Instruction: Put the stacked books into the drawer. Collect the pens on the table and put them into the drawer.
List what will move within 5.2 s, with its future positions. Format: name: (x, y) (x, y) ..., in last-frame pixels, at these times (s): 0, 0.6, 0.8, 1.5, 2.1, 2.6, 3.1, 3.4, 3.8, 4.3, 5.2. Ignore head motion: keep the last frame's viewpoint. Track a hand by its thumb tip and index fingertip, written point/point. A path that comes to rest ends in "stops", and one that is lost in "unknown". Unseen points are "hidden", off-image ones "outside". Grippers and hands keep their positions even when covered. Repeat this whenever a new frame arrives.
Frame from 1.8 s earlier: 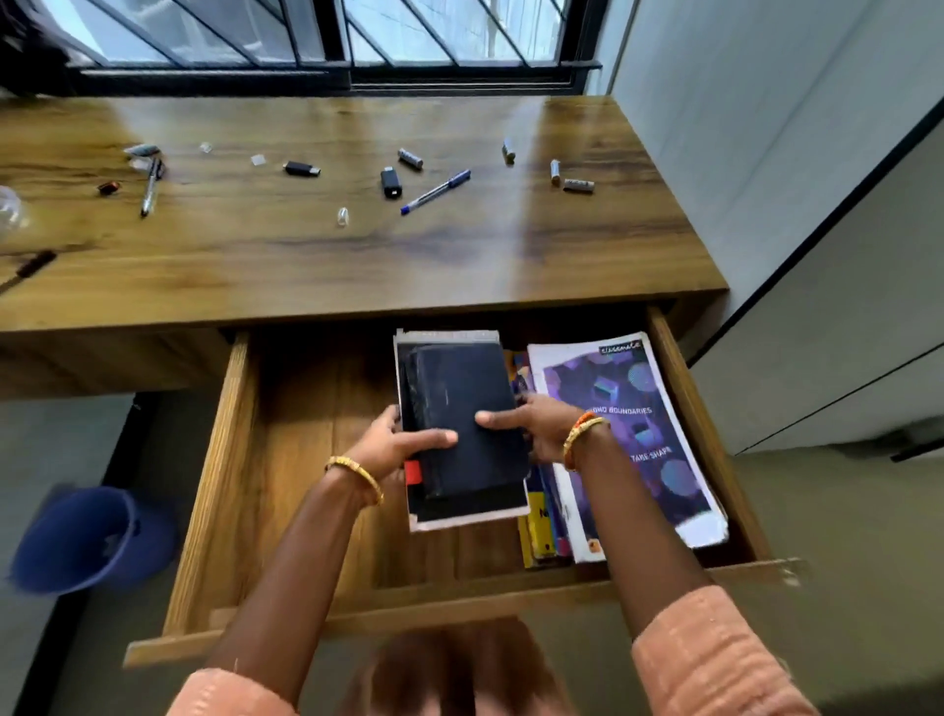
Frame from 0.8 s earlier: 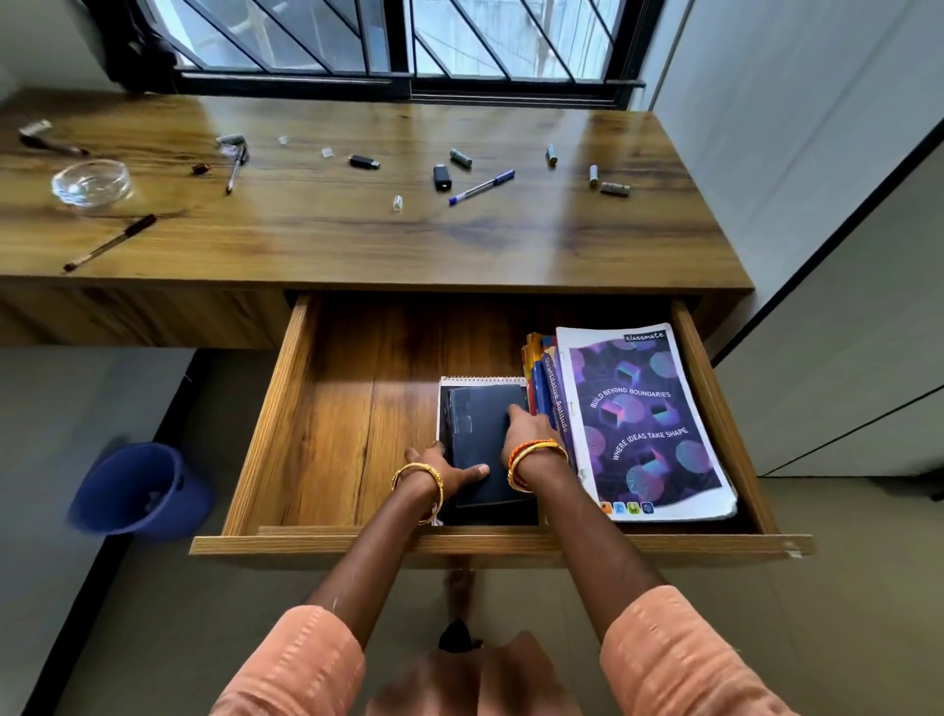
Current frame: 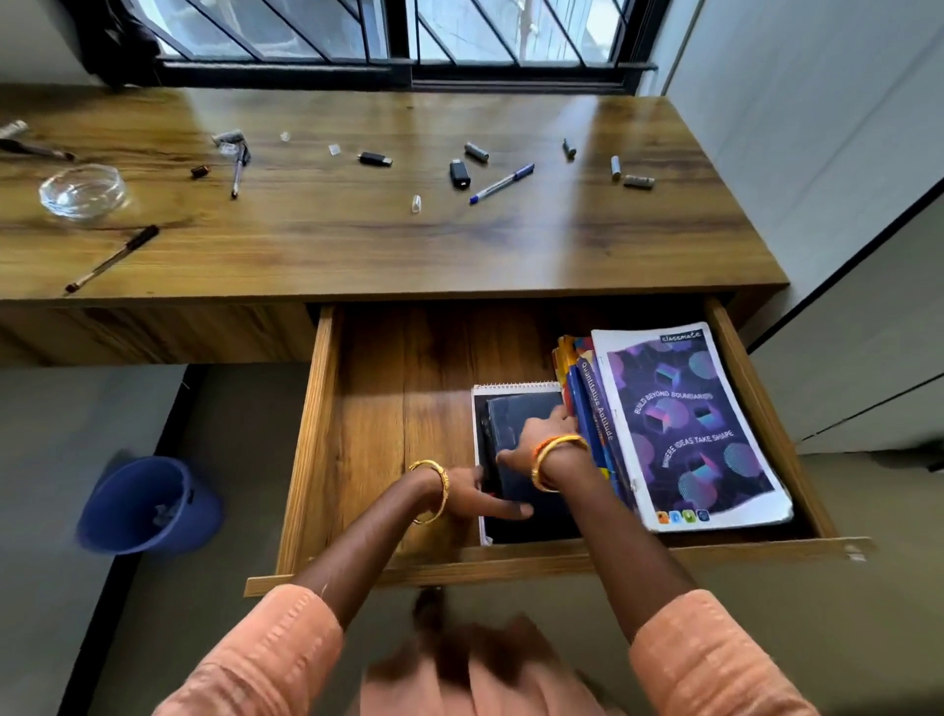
stack of dark notebooks: (516, 458) (550, 459) stops
wooden desk drawer: (538, 435) (541, 433) (533, 426) (524, 362) (529, 351) (529, 363) stops
blue pen: (501, 183) (501, 183) (501, 183) (501, 183) (501, 183) (501, 183) (503, 184) (442, 166) (251, 187) (174, 196) (27, 266)
black pen: (239, 168) (239, 168) (239, 168) (239, 168) (239, 168) (239, 168) (239, 168) (239, 168) (239, 168) (242, 167) (38, 272)
left hand: (534, 514)/(486, 482) (532, 573)/(505, 511) (525, 560)/(501, 495) (495, 343)/(473, 303) (489, 307)/(478, 275) (488, 220)/(471, 246) (474, 155)/(475, 169) (450, 137)/(463, 146) (260, 166)/(257, 171) (172, 168)/(197, 171) (54, 233)/(37, 241)
right hand: (502, 452)/(537, 424) (533, 506)/(539, 505) (524, 492)/(526, 477) (507, 323)/(522, 292) (515, 270)/(526, 278) (500, 190)/(503, 200) (499, 172)/(507, 182) (446, 157)/(445, 158) (321, 139)/(319, 138) (227, 158)/(242, 162) (116, 239)/(150, 246)

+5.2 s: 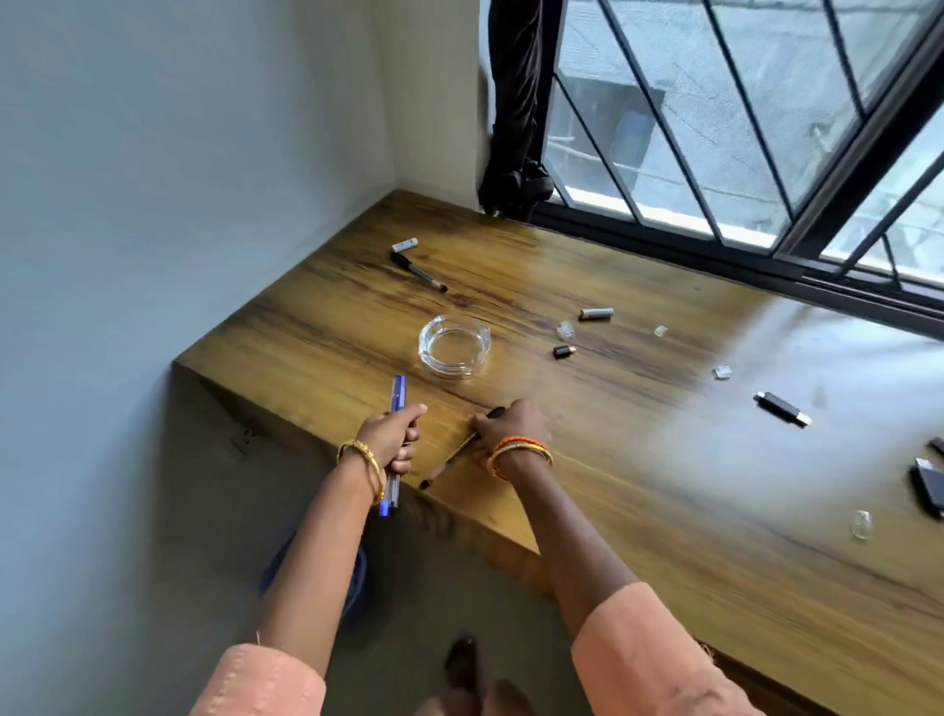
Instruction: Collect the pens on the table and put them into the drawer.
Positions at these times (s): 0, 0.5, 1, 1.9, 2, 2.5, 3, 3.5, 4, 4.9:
wooden desk drawer: (838, 705) (838, 705) (838, 705) (838, 705) (838, 705) (838, 705) (838, 705) outside outside outside
blue pen: (392, 443) (428, 398) (324, 322) (363, 297) (384, 299) (574, 459) (826, 675) outside outside outside
black pen: (398, 450) (435, 398) (328, 320) (370, 297) (392, 301) (586, 463) (835, 685) outside outside outside
black pen: (463, 446) (445, 393) (325, 311) (365, 286) (386, 290) (593, 466) outside outside outside outside
black pen: (419, 272) (419, 272) (414, 270) (414, 258) (429, 274) (600, 455) (854, 690) outside outside outside
left hand: (426, 408)/(414, 422) (445, 355)/(475, 369) (357, 290)/(324, 301) (376, 258)/(400, 265) (400, 257)/(426, 264) (610, 422)/(618, 439) outside/(844, 686) outside outside outside
right hand: (464, 413)/(487, 424) (448, 351)/(451, 367) (410, 266)/(419, 268) (410, 255)/(407, 261) (425, 269)/(423, 273) (625, 472)/(634, 479) outside outside outside outside

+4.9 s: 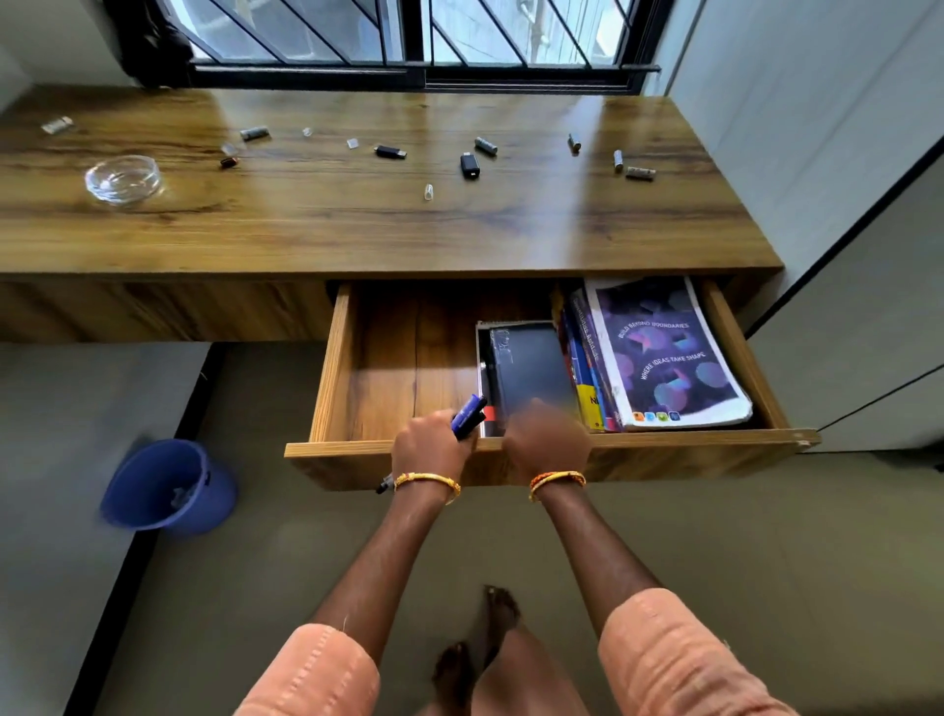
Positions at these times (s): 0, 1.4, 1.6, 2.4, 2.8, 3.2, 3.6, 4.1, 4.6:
blue pen: (447, 431) (395, 422) (406, 420) (400, 416) (389, 415) (390, 409) (384, 416) (392, 414) (394, 416)
black pen: (447, 437) (400, 419) (410, 416) (402, 415) (390, 407) (397, 407) (408, 408) stops
black pen: (450, 438) (404, 417) (414, 413) (419, 401) (423, 398) stops
black pen: (453, 438) (449, 400) (450, 396) (436, 380) (436, 380) (436, 380) (436, 380) (440, 391) (444, 397)
left hand: (477, 421)/(457, 427) (421, 405)/(426, 404) (421, 405)/(429, 400) (414, 398)/(424, 398) (405, 396)/(406, 393) (399, 393)/(407, 390) (394, 398)/(386, 400) stops
right hand: (520, 416)/(526, 431) (461, 413)/(464, 411) (460, 410)/(464, 407) (416, 399)/(425, 401) (424, 402)/(436, 404) (394, 400)/(402, 403) (407, 401)/(418, 401) (438, 390)/(443, 393) (429, 404)/(441, 403)

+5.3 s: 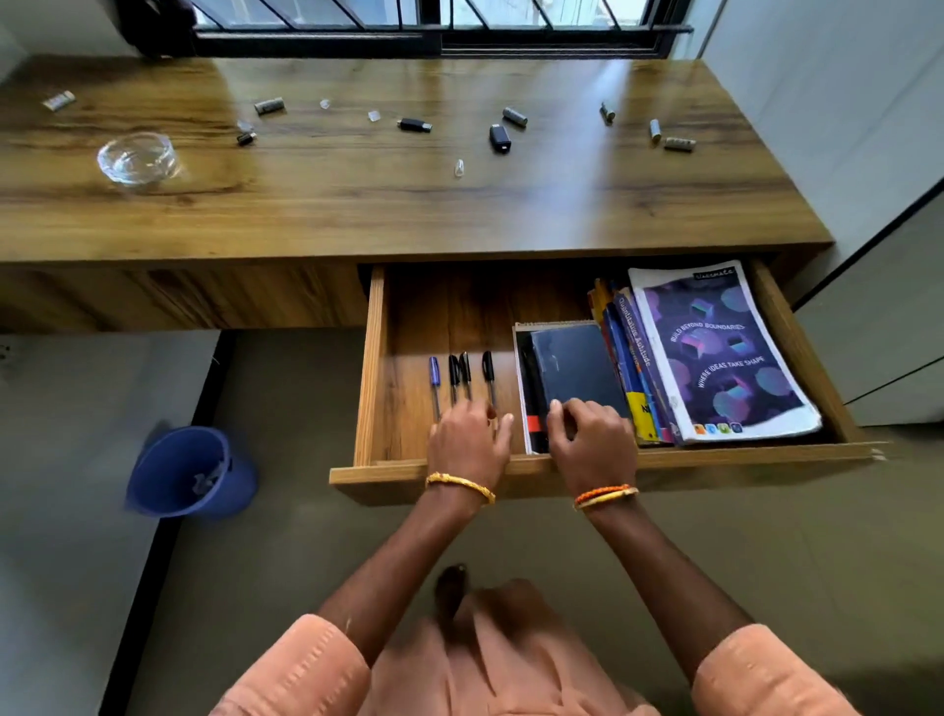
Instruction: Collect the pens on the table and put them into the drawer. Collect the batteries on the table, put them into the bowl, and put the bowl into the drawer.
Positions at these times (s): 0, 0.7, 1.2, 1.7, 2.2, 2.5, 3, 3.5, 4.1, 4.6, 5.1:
wooden desk drawer: (590, 381) (561, 366) (552, 337) (563, 323) (560, 331) (563, 327) (565, 320) (565, 320) (565, 320) hidden hidden
clear glass bowl: (137, 158) (137, 158) (137, 158) (137, 158) (137, 158) (137, 158) (137, 158) (137, 158) (137, 158) (141, 159) (101, 129)
left hand: (507, 409)/(492, 409) (571, 457)/(539, 422) (552, 353)/(527, 309) (504, 294)/(511, 236) (508, 266)/(518, 239) (505, 277)/(518, 242) (470, 295)/(469, 269) (460, 274)/(454, 245) (124, 192)/(112, 193) (107, 146)/(106, 174) (99, 129)/(115, 132)
right hand: (557, 399)/(561, 422) (584, 463)/(588, 420) (562, 362)/(575, 311) (557, 296)/(578, 237) (558, 276)/(576, 240) (559, 283)/(579, 244) (575, 260)/(580, 253) (484, 249)/(487, 239) (217, 182)/(212, 187) (153, 152)/(171, 154) (121, 119)/(119, 118)

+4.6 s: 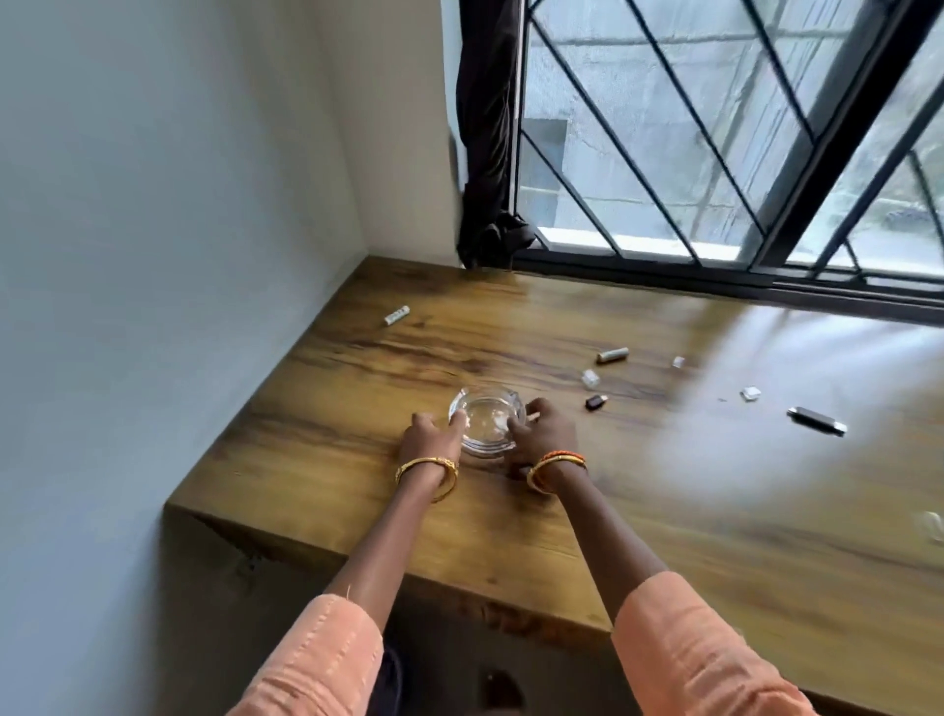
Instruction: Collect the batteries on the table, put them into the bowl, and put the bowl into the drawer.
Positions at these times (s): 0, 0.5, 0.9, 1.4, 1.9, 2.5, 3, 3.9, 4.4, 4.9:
clear glass bowl: (487, 419) (457, 382) (389, 367) (403, 373) (471, 393) (550, 408) (609, 426) (756, 462) (803, 479) (925, 484)
silver battery: (395, 314) (395, 314) (395, 318) (416, 318) (469, 377) (546, 398) (604, 413) (757, 440) (806, 457) (919, 473)
silver battery: (612, 356) (612, 356) (612, 356) (612, 356) (612, 356) (604, 357) (627, 407) (751, 449) (799, 464) (913, 482)
silver battery: outside outside outside outside outside outside outside outside (822, 485) (911, 494)
left hand: (465, 408)/(439, 422) (455, 382)/(464, 381) (371, 340)/(389, 348) (384, 337)/(402, 362) (462, 347)/(473, 382) (537, 363)/(547, 394) (600, 376)/(610, 396) (740, 412)/(763, 443) (797, 424)/(812, 462) (897, 430)/outside
right hand: (503, 414)/(515, 414) (480, 374)/(480, 375) (399, 330)/(386, 314) (414, 320)/(416, 313) (459, 369)/(462, 364) (601, 366)/(592, 351) (621, 405)/(617, 398) outside (824, 482)/(817, 471) outside

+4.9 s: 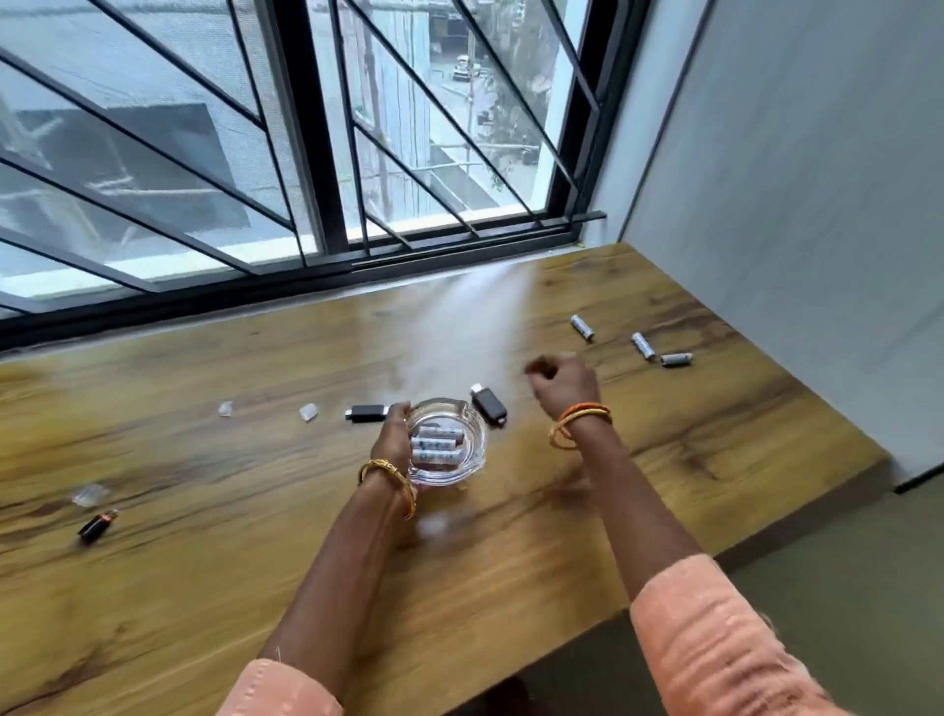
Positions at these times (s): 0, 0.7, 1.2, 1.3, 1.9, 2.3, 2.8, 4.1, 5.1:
clear glass bowl: (444, 441) (522, 402) (557, 409) (563, 409) (575, 399) (582, 414) (585, 410) (261, 682) outside
silver battery: (438, 433) (514, 385) (549, 392) (555, 392) (569, 381) (570, 395) (580, 391) (257, 652) outside
silver battery: (435, 444) (511, 395) (543, 401) (549, 401) (564, 391) (568, 396) (574, 401) (262, 655) outside
silver battery: (435, 458) (512, 405) (545, 411) (551, 411) (566, 401) (571, 406) (577, 411) (258, 696) outside
silver battery: (583, 328) (567, 331) (569, 419) (579, 419) (572, 410) (575, 415) (580, 421) outside outside
silver battery: (643, 345) (643, 345) (643, 345) (643, 345) (624, 330) (595, 422) (582, 430) outside outside
silver battery: (676, 359) (676, 359) (676, 359) (676, 359) (676, 359) (676, 359) (672, 358) (223, 687) outside
left hand: (411, 402)/(451, 433) (491, 368)/(513, 387) (526, 378)/(556, 396) (532, 377)/(564, 393) (546, 368)/(578, 385) (552, 378)/(578, 400) (553, 377)/(587, 397) (183, 661)/(229, 662) outside
right hand: (534, 375)/(525, 369) (563, 333)/(564, 332) (563, 419)/(558, 406) (572, 422)/(570, 412) (611, 332)/(607, 328) (579, 416)/(573, 405) (676, 362)/(662, 353) (292, 639)/(292, 631) outside/(57, 711)

